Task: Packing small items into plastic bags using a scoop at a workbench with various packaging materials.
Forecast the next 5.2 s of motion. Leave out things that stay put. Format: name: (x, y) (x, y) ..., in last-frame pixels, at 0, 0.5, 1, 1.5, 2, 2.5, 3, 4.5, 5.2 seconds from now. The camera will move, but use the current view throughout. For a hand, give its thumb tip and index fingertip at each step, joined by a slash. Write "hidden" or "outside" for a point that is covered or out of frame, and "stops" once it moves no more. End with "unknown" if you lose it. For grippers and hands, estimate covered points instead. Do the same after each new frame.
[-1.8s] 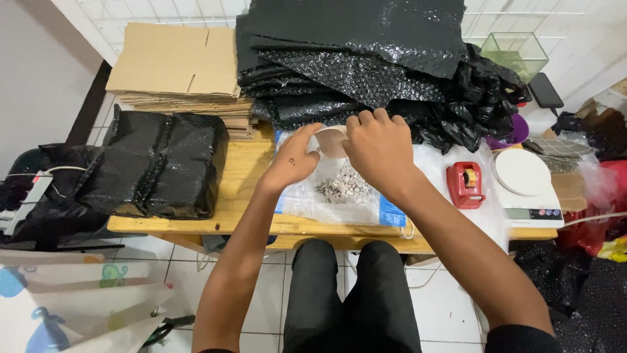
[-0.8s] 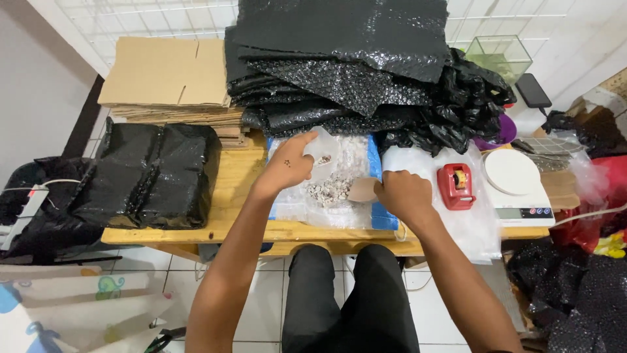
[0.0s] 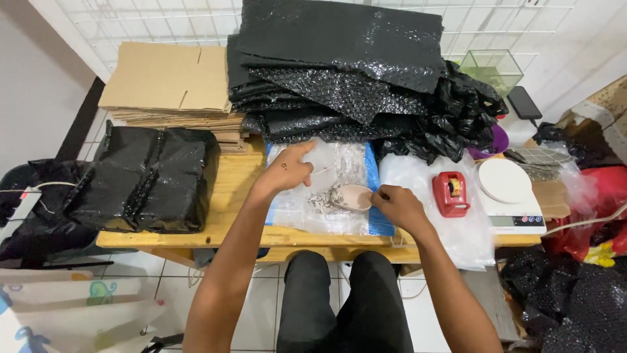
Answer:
pale pink plastic scoop: (357, 198) (371, 172) (335, 153) (326, 157) (364, 158) (342, 201) (383, 197) stops
small clear plastic bag: (320, 163) (320, 169) (318, 177) (318, 176) (321, 173) (317, 169) (339, 152) (400, 214) (474, 290)
left hand: (304, 167)/(314, 141) (305, 169)/(318, 152) (303, 169)/(311, 150) (305, 167)/(306, 146) (311, 166)/(319, 163) (305, 168)/(306, 173) (330, 151)/(329, 154) (384, 218)/(369, 215) (466, 310)/(451, 305)
right hand: (371, 197)/(374, 204) (393, 172)/(393, 178) (354, 149)/(361, 152) (344, 148)/(351, 145) (378, 156)/(390, 162) (359, 201)/(359, 193) (355, 176)/(360, 139) (424, 199)/(429, 206) (488, 273)/(502, 284)

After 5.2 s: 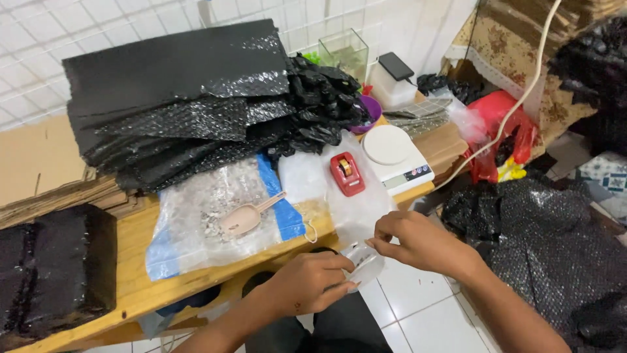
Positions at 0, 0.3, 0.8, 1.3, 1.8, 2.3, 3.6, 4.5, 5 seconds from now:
small clear plastic bag: (361, 263) (371, 263) (371, 251) (383, 251) (384, 246) (393, 189) (396, 139) (393, 138) (396, 129)
left hand: (352, 287)/(345, 286) (370, 291)/(356, 291) (358, 265)/(353, 267) (360, 257)/(362, 260) (377, 255)/(362, 249) (379, 183)/(377, 183) (398, 144)/(394, 133) (397, 144)/(395, 129) (402, 162)/(407, 143)
right hand: (369, 242)/(386, 246) (379, 243)/(392, 248) (401, 242)/(385, 237) (418, 245)/(399, 239) (422, 241)/(405, 238) (437, 185)/(425, 179) (413, 123)/(408, 121) (410, 126)/(401, 115) (415, 104)/(414, 98)

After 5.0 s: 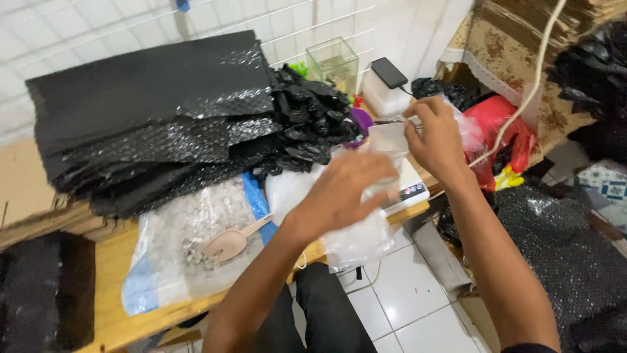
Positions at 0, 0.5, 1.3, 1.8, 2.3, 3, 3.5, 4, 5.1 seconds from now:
pale pink plastic scoop: (230, 242) (230, 242) (228, 244) (202, 238) (226, 241) (221, 246) (221, 249) (212, 245) (219, 249)
small clear plastic bag: (388, 143) (402, 137) (385, 149) stops
blue and white sack of gravel: (196, 240) (196, 240) (196, 240) (170, 253) (175, 252) (188, 244) (194, 242) stops
left hand: (391, 196)/(396, 175) outside (213, 295)/(206, 283) (180, 283)/(185, 280) (195, 304)/(190, 288) (183, 292)/(181, 276) (189, 293)/(197, 277) (191, 290)/(184, 285) (219, 282)/(208, 271)
right hand: (406, 124)/(406, 116) (344, 153)/(334, 148) (255, 236)/(249, 228) (232, 238)/(224, 225) (245, 243)/(251, 235) (230, 244)/(242, 239) (237, 251)/(239, 242) (245, 244)/(228, 240) (379, 204)/(375, 195)

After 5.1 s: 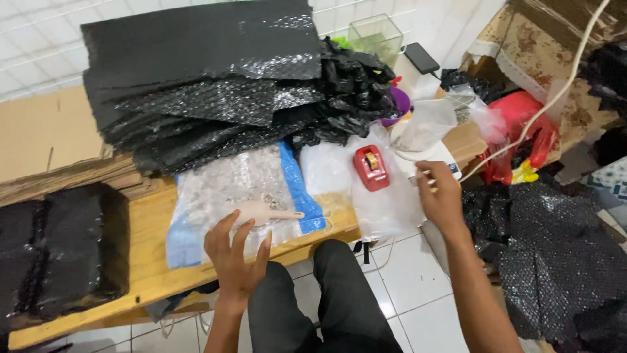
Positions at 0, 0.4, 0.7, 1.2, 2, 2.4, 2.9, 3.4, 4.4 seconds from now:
small clear plastic bag: (424, 126) (424, 126) (434, 118) (431, 120) (427, 110) (435, 101) (440, 100) (438, 107) (433, 118)
left hand: (266, 235)/(257, 223) (404, 168)/(406, 150) (446, 131)/(453, 111) (449, 133)/(440, 124) (445, 119)/(433, 120) (454, 114)/(443, 113) (458, 116)/(442, 113) (452, 120)/(438, 118) (452, 130)/(438, 121)
right hand: (419, 174)/(415, 166) (449, 173)/(448, 165) (451, 178)/(448, 166) (451, 171)/(446, 164) (456, 175)/(450, 167) (452, 176)/(445, 168) (454, 165)/(448, 155) (443, 135)/(450, 115) (443, 141)/(442, 121)

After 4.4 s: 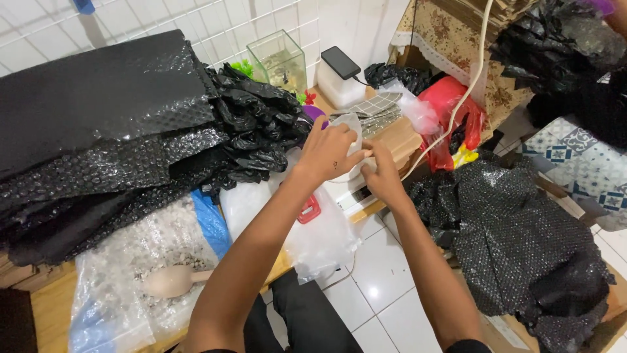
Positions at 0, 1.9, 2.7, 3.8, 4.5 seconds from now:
pale pink plastic scoop: (173, 280) (170, 285) (172, 260) (167, 273) (192, 260)
blue and white sack of gravel: (145, 272) (145, 272) (142, 283) (139, 283) (144, 278)
left hand: (366, 153)/(352, 143) outside (152, 338)/(143, 336) (143, 342)/(104, 336) outside
right hand: (362, 163)/(357, 142) (222, 288)/(210, 283) (192, 271)/(183, 262) (174, 279)/(176, 265) (192, 265)/(205, 260)

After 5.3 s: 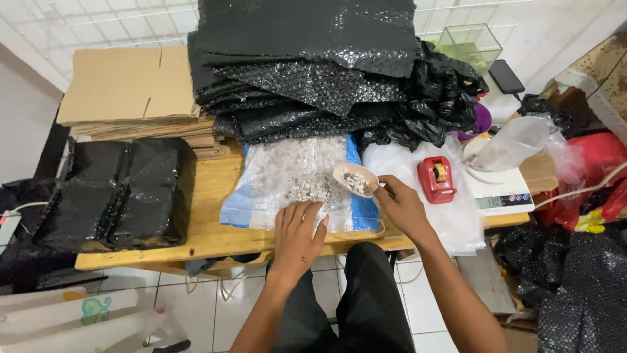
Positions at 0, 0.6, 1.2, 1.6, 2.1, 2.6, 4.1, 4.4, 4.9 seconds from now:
pale pink plastic scoop: (359, 180) (373, 199) (442, 200) (529, 187) (595, 132) (582, 133) stops
left hand: (323, 221)/(321, 205) (364, 220)/(353, 199) (417, 204)/(411, 180) (485, 175)/(476, 153) (513, 140)/(513, 122) (520, 135)/(521, 130) (532, 131)/(527, 124) (526, 133)/(527, 129) (523, 129)/(527, 124)
right hand: (373, 186)/(371, 183) (388, 205)/(385, 197) (460, 206)/(455, 199) (538, 208)/(545, 181) (597, 153)/(619, 128) (586, 153)/(608, 126) stops

